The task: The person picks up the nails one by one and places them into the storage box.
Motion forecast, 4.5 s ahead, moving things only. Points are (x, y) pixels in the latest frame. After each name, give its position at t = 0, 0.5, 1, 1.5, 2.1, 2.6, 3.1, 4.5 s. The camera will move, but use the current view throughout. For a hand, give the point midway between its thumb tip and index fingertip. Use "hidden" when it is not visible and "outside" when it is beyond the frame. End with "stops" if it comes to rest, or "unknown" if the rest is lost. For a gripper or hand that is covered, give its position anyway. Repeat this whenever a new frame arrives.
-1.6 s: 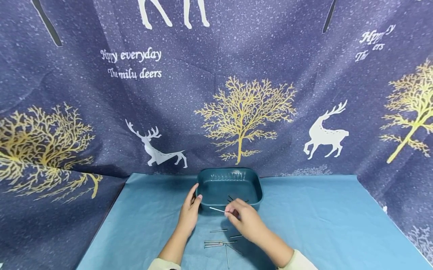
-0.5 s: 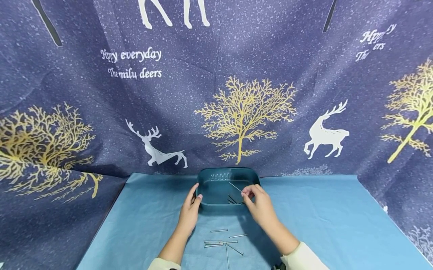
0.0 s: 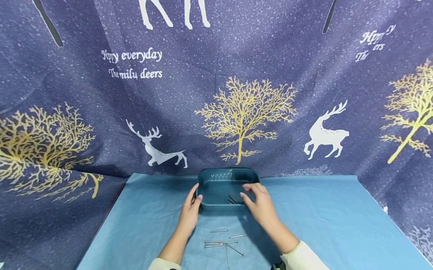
right hand: (241, 192) (239, 193) (237, 197) (229, 204) (224, 213) (219, 227) (218, 236) (222, 246)

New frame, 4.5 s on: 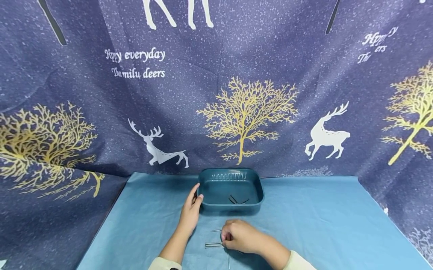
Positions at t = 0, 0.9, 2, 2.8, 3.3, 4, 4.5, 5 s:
silver metal nail: (214, 243) (215, 229) (233, 196) (238, 191) (222, 202) stops
right hand: (222, 246) (223, 232) (240, 203) (245, 199) (244, 195) (243, 197) (239, 200) (233, 206)

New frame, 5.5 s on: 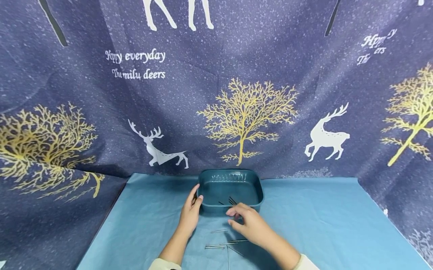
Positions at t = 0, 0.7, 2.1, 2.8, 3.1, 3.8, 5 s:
silver metal nail: (219, 231) (219, 231) (219, 237) (219, 235) (219, 231) (225, 215) (238, 193)
right hand: (227, 220) (224, 230) (227, 239) (227, 236) (226, 234) (232, 219) (245, 200)

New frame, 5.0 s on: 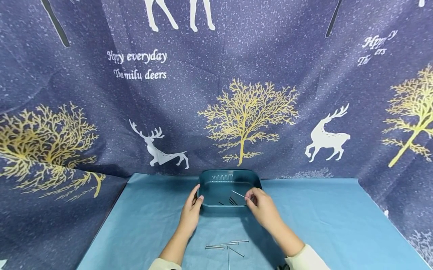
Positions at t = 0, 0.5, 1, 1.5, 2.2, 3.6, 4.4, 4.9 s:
right hand: (246, 200) (245, 196) (244, 199) (243, 203) (237, 217) (238, 244) stops

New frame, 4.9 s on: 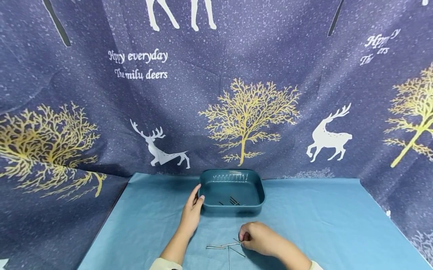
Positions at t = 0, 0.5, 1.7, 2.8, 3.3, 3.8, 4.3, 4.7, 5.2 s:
silver metal nail: (238, 241) (239, 238) (237, 206) (244, 189) (246, 189) (244, 188) (242, 193) (240, 200) (240, 200)
right hand: (241, 245) (244, 242) (242, 209) (248, 193) (248, 189) (246, 192) (242, 201) (239, 211) (238, 224)

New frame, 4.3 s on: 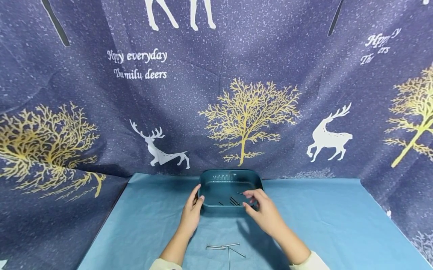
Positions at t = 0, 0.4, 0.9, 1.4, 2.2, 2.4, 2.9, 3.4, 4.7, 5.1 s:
silver metal nail: (231, 245) (231, 245) (231, 245) (231, 245) (230, 245) (229, 245) (229, 244) (229, 243) (232, 213) (236, 203)
right hand: (242, 201) (239, 211) (238, 224) (235, 238) (236, 245) (236, 246) (236, 245) (235, 245) (239, 219) (243, 209)

